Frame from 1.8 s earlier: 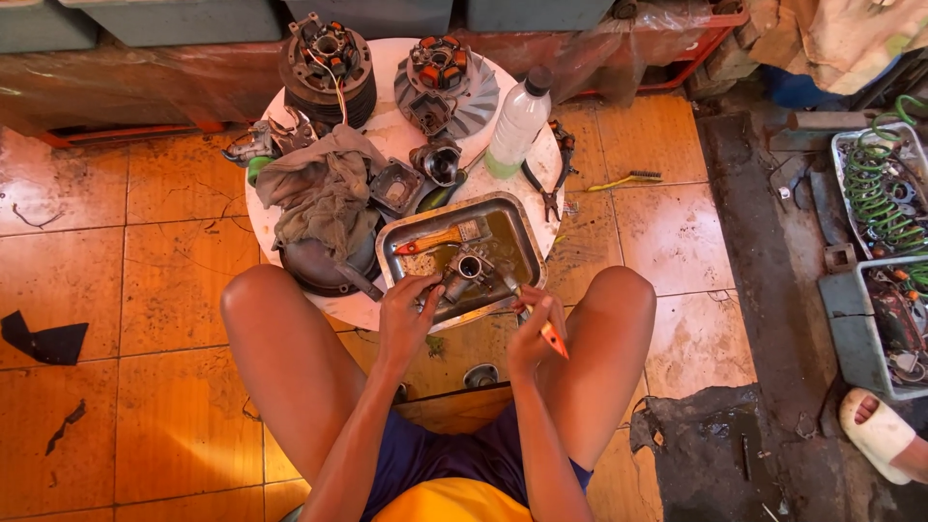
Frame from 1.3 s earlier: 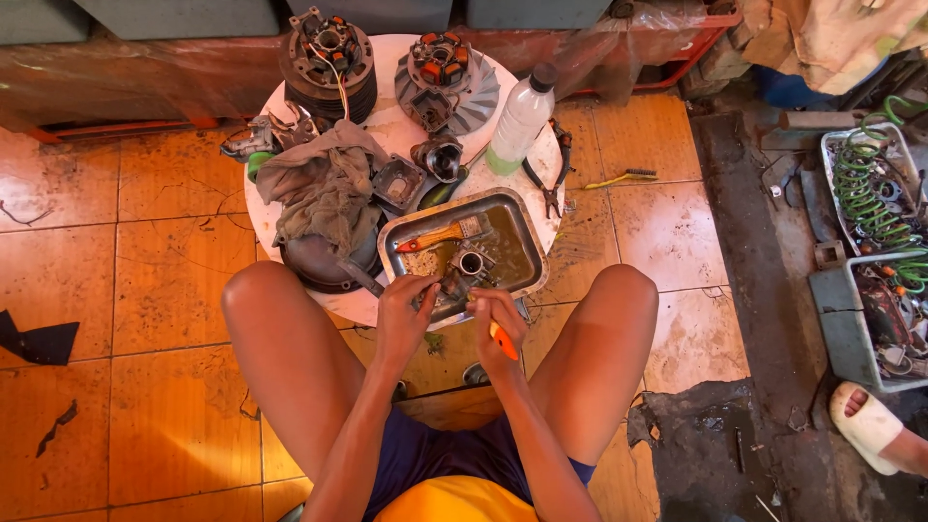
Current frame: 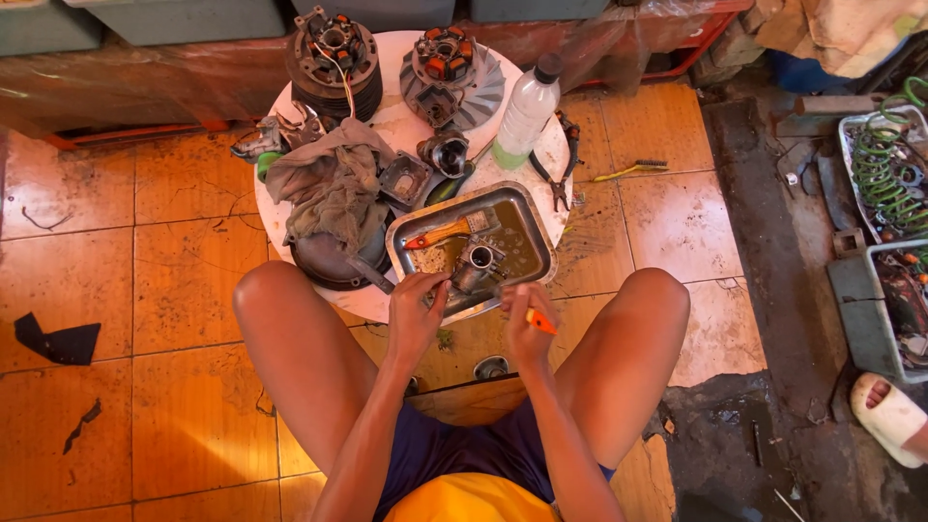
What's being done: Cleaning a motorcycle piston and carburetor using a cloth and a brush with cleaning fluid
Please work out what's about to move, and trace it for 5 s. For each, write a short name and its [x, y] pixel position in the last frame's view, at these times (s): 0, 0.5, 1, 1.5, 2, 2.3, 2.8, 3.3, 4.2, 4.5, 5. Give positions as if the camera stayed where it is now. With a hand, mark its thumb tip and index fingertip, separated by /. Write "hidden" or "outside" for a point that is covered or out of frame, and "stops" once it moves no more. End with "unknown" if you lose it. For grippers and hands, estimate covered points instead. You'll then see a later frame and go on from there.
orange-handled paintbrush: [528, 310] [558, 256] [549, 284] [556, 262] [558, 262] [542, 261] [539, 259] [552, 261] [548, 280] [533, 284] [536, 284]
left hand: [447, 283]/[451, 277] [455, 280]/[458, 272] [451, 276]/[457, 270] [445, 268]/[452, 261] [440, 237]/[449, 231] [441, 238]/[449, 231] [440, 241]/[448, 235] [481, 275]/[475, 236] [477, 272]/[475, 241] stops
right hand: [529, 288]/[505, 303] [560, 239]/[539, 254] [548, 260]/[527, 275] [563, 242]/[545, 256] [562, 241]/[538, 257] [548, 241]/[526, 257] [546, 238]/[522, 252] [553, 238]/[532, 255] [555, 257]/[529, 271] [540, 265]/[515, 281] [539, 264]/[515, 279]

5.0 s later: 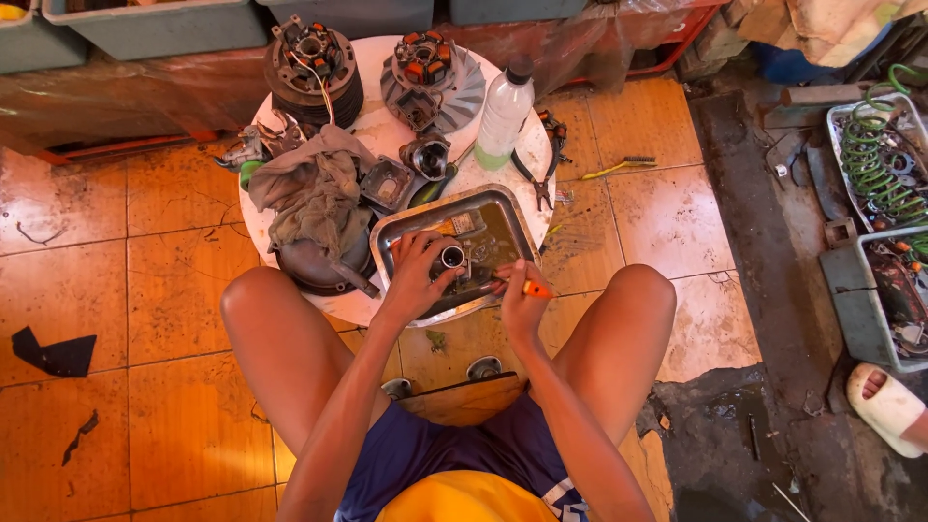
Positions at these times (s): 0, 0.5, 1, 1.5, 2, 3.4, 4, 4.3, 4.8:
metal carburetor body: [454, 262] [447, 263] [447, 266] [443, 266] [439, 270] stops
orange-handled paintbrush: [518, 284] [527, 272] [528, 265] [519, 265] [532, 266] [510, 274] [524, 269] [522, 266] [504, 300]
left hand: [461, 271]/[457, 247] [455, 271]/[452, 250] [453, 279]/[453, 258] [450, 279]/[449, 257] [447, 283]/[444, 259] [443, 290]/[442, 266] [440, 289]/[440, 264] stops
right hand: [519, 264]/[497, 279] [538, 250]/[516, 263] [533, 245]/[507, 261] [527, 245]/[504, 262] [536, 244]/[512, 262] [504, 252]/[488, 272] [524, 246]/[502, 267] [524, 245]/[509, 262] [498, 278]/[480, 296]

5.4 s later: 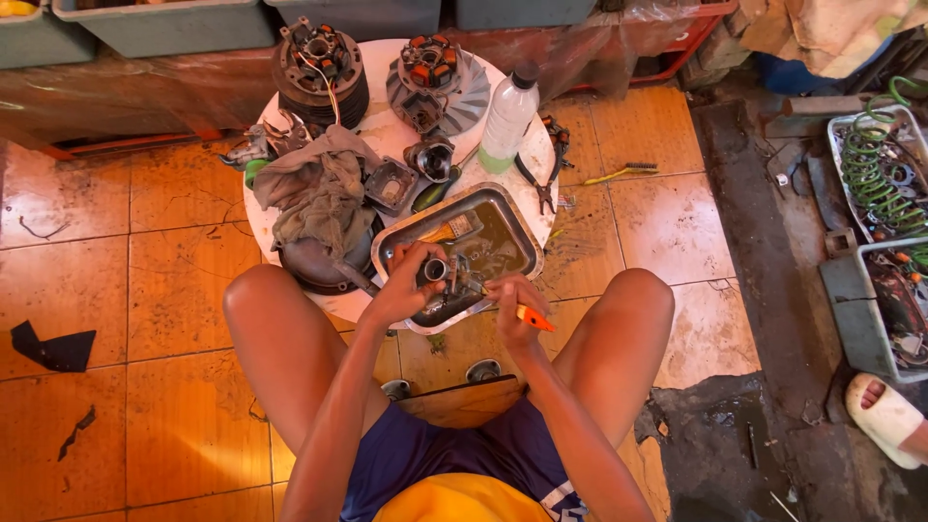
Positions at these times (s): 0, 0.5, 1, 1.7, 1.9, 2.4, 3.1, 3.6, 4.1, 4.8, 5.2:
orange-handled paintbrush: [510, 304] [504, 296] [508, 286] [516, 283] [516, 283] [509, 290] [525, 277] [525, 271] [507, 293] [499, 300] [504, 302]
right hand: [507, 281]/[487, 297] [499, 273]/[482, 293] [505, 266]/[485, 286] [527, 261]/[504, 281] [521, 263]/[499, 281] [513, 269]/[491, 290] [529, 257]/[507, 276] [523, 252]/[511, 267] [497, 272]/[483, 289] [486, 287]/[477, 300] [490, 290]/[480, 298]

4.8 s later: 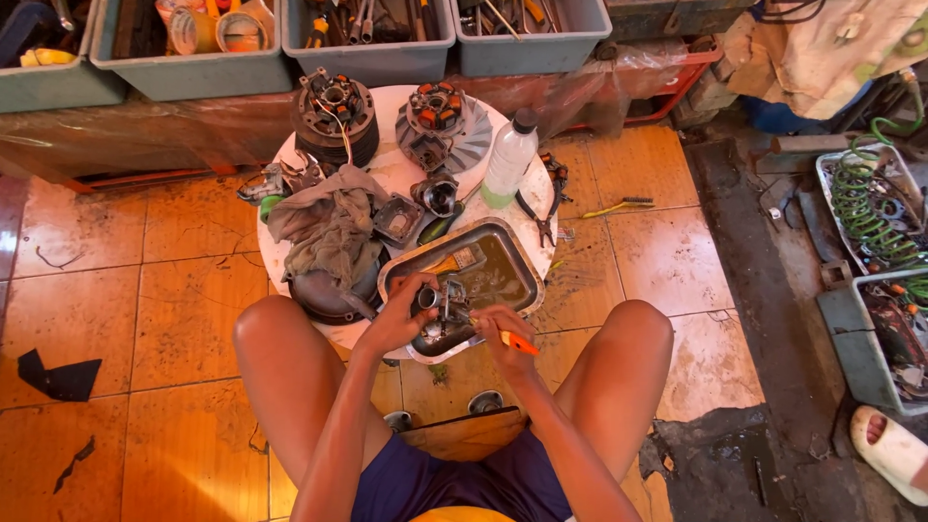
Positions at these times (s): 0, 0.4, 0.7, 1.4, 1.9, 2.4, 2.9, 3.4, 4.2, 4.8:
orange-handled paintbrush: [499, 332] [504, 333] [506, 335] [505, 326] [525, 306] [519, 324] [512, 322] [495, 352] [477, 355] [476, 356]
left hand: [435, 314]/[437, 291] [437, 316]/[438, 292] [436, 315]/[437, 290] [438, 314]/[441, 291] [442, 314]/[442, 291] [448, 317]/[445, 292] [452, 317]/[450, 292] [457, 309]/[452, 286] [453, 301]/[446, 281] [448, 295]/[441, 277]
right hand: [486, 319]/[477, 331] [490, 322]/[481, 330] [487, 320]/[477, 330] [496, 306]/[483, 324] [524, 290]/[504, 302] [510, 306]/[488, 318] [504, 303]/[486, 321] [481, 332]/[472, 339] [460, 336]/[462, 341] [463, 336]/[463, 341]

